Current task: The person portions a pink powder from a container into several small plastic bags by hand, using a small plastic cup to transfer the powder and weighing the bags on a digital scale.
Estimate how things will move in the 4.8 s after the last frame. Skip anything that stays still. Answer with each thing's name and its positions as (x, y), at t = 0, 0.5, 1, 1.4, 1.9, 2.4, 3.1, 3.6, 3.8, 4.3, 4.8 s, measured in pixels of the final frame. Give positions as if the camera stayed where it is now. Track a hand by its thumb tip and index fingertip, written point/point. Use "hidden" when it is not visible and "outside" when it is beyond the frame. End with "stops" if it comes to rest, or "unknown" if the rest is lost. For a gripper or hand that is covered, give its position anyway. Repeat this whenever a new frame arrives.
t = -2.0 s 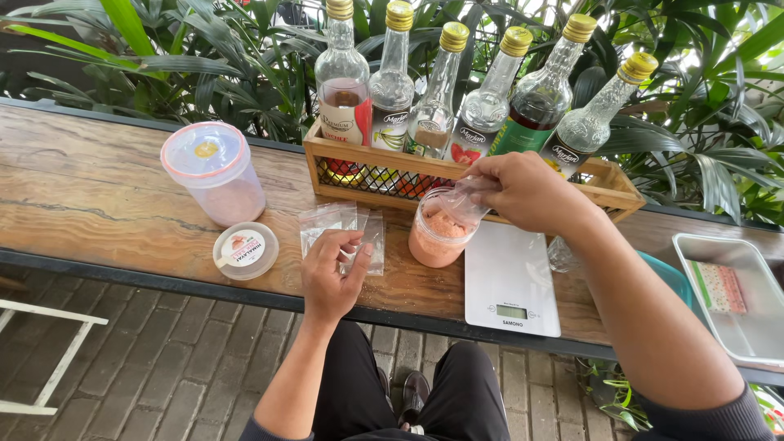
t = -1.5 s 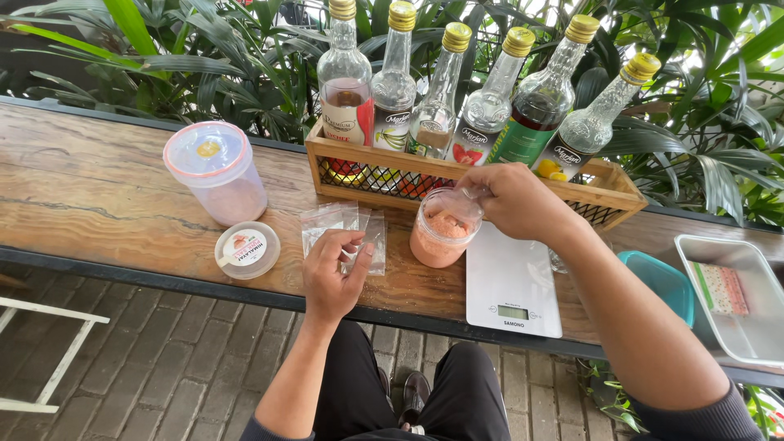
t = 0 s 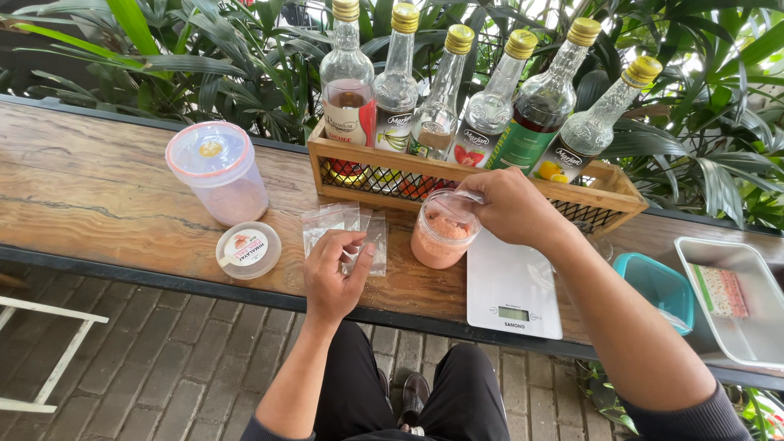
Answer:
small clear zip bag: (456, 206) (456, 206) (462, 211) (430, 249) (383, 244) (373, 241) (382, 245) stops
left hand: (370, 244)/(365, 239) (370, 245)/(365, 239) (370, 245)/(365, 238) (402, 265)/(388, 231) (352, 230)/(353, 225) (373, 213)/(369, 212) (365, 218)/(370, 210) (370, 225)/(367, 207) (357, 215)/(363, 204) (363, 209)/(365, 202) (382, 232)/(384, 227)
right hand: (463, 205)/(460, 205) (458, 206)/(463, 205) (464, 206)/(463, 208) (435, 246)/(440, 242) (475, 280)/(472, 272) (587, 304)/(580, 301) (586, 302)/(576, 301) (589, 298)/(577, 301) (589, 301)/(577, 301) (589, 301)/(576, 302) (580, 301)/(573, 300)

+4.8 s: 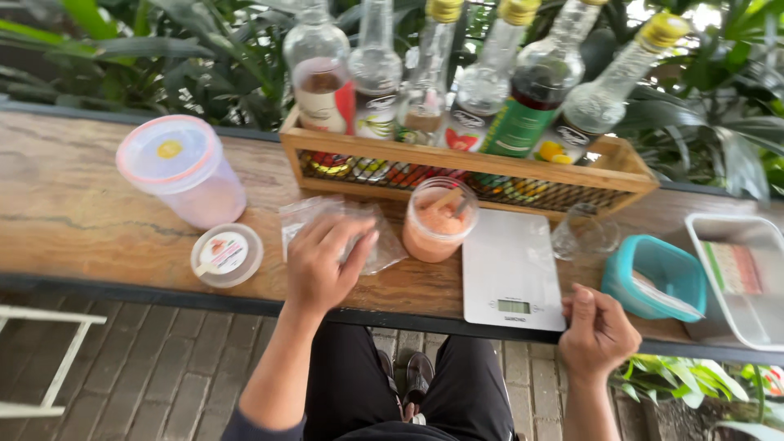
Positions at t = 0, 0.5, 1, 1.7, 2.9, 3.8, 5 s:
small clear zip bag: hidden (655, 281) (655, 281) (653, 282) (690, 275) (538, 279) (505, 263)
left hand: (370, 231)/(372, 225) (382, 263)/(375, 274) (377, 259)/(370, 272) stops
right hand: (587, 289)/(579, 288) (595, 298)/(602, 291) (680, 300)/(670, 282) (677, 289)/(658, 273) (713, 267)/(700, 253) (555, 261)/(547, 263) (512, 236)/(511, 233)

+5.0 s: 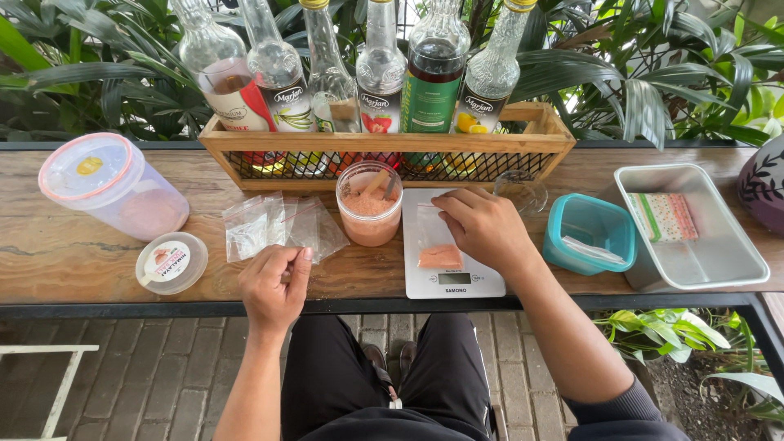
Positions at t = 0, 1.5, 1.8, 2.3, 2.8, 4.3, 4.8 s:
small clear zip bag: (439, 239) (439, 236) (439, 237) (439, 241) (426, 248) (357, 292) (351, 263)
left hand: (307, 247)/(305, 262) (306, 247)/(305, 263) (305, 247)/(304, 263) (304, 248)/(303, 262) (305, 249)/(305, 258) (366, 288)/(358, 278) (388, 276)/(351, 227)
right hand: (441, 211)/(439, 208) (455, 211)/(451, 214) (453, 212)/(449, 214) (442, 226)/(437, 200) (436, 239)/(434, 235) (362, 292)/(375, 289) (346, 278)/(349, 280)

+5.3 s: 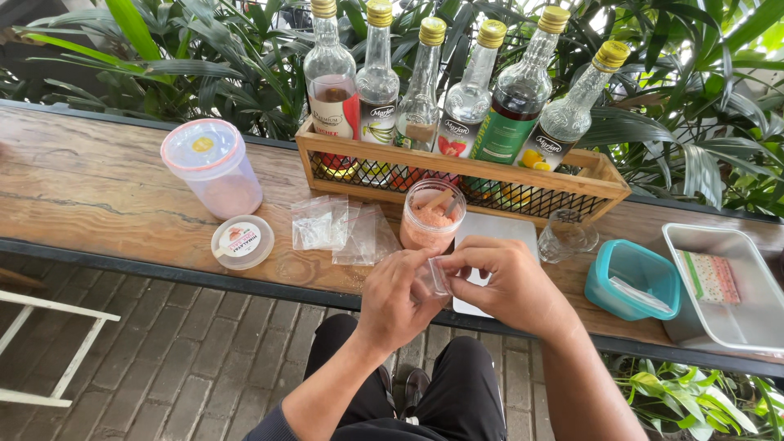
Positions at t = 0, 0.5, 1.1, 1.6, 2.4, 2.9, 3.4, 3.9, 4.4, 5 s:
small clear zip bag: (435, 278) (435, 271) (437, 255) (446, 266) (438, 270) (483, 218) (478, 194) (468, 196) (459, 194) (446, 194)
left hand: (454, 288)/(439, 250) (453, 287)/(432, 254) (458, 266)/(437, 248) (455, 273)/(443, 252) (438, 271)/(426, 251) (361, 231)/(359, 220) (345, 232)/(344, 229) stops
right hand: (448, 280)/(441, 275) (457, 265)/(444, 274) (429, 282)/(434, 251) (460, 277)/(444, 276) (453, 283)/(444, 266) (496, 235)/(494, 234) (487, 198)/(491, 190) (477, 199)/(480, 182) (474, 193)/(473, 178) (460, 188)/(457, 172)

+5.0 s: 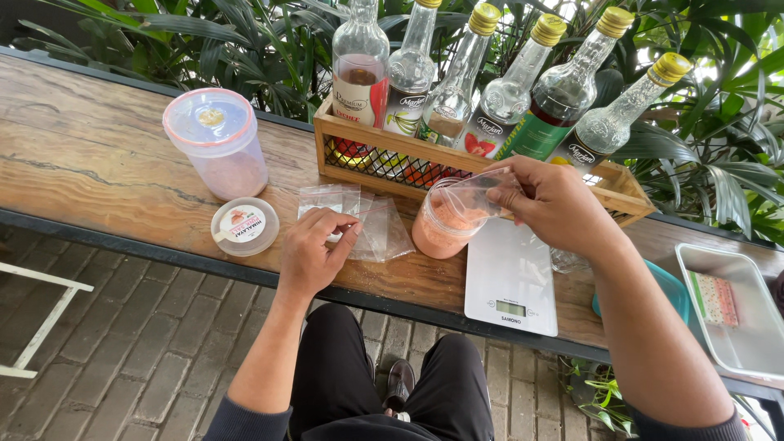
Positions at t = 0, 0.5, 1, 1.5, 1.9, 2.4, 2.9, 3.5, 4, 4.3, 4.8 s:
right hand: (493, 191)/(490, 173) (481, 180)/(479, 173) (482, 175)/(476, 176) (491, 188)/(492, 188) (495, 183)/(494, 182) (492, 195)/(494, 194) (490, 208)/(487, 188) (482, 195)/(489, 195) stops

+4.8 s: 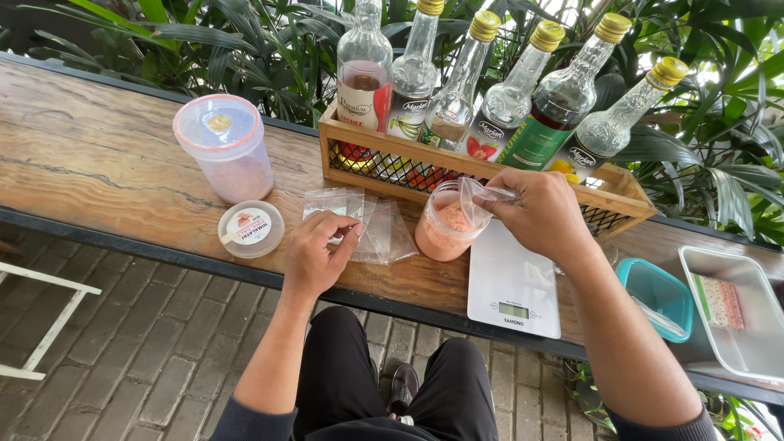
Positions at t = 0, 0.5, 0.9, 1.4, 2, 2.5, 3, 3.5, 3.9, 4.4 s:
small clear zip bag: (481, 201) (488, 194) (475, 207) (401, 237) (366, 224) stops
left hand: (360, 224)/(357, 227) (358, 224)/(353, 235) (357, 225)/(357, 224) (372, 235)/(375, 232) (349, 204)/(349, 189) (360, 220)/(354, 230) (374, 238)/(372, 242) (367, 237)/(368, 236) (362, 232)/(360, 230) (360, 231)/(357, 229)
right hand: (484, 198)/(487, 196) (490, 194)/(491, 194) (482, 222)/(482, 220) (433, 275)/(432, 271) (614, 305)/(607, 303) (608, 305)/(599, 306) (598, 306)/(605, 300) (700, 310)/(690, 296) (688, 320)/(677, 303) (679, 330)/(660, 314)

